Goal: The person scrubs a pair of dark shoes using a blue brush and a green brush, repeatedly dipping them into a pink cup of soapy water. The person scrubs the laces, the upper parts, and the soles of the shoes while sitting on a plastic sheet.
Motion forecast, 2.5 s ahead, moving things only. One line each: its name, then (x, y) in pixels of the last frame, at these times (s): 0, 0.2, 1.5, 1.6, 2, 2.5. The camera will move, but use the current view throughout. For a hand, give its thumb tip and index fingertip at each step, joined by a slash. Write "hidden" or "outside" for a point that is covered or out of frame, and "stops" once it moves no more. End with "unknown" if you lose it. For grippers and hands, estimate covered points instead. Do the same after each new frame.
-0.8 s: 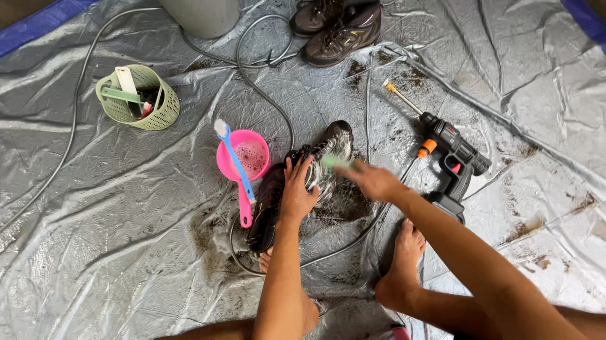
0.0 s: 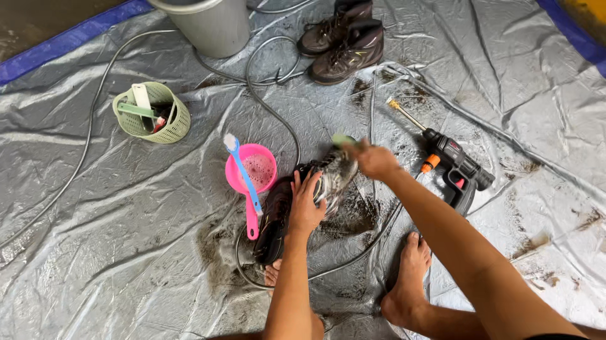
green scrub brush: (347, 143) (350, 148) (356, 154) (354, 157) (338, 166) (334, 202)
left hand: (322, 201)/(320, 173) (324, 201)/(322, 172) (323, 202)/(322, 171) (320, 199)/(318, 169) (312, 198)/(310, 167) (312, 197)/(308, 167)
right hand: (360, 158)/(342, 148) (366, 166)/(340, 153) (357, 178)/(358, 153) (350, 183)/(352, 158) (349, 197)/(342, 168) (333, 222)/(334, 196)

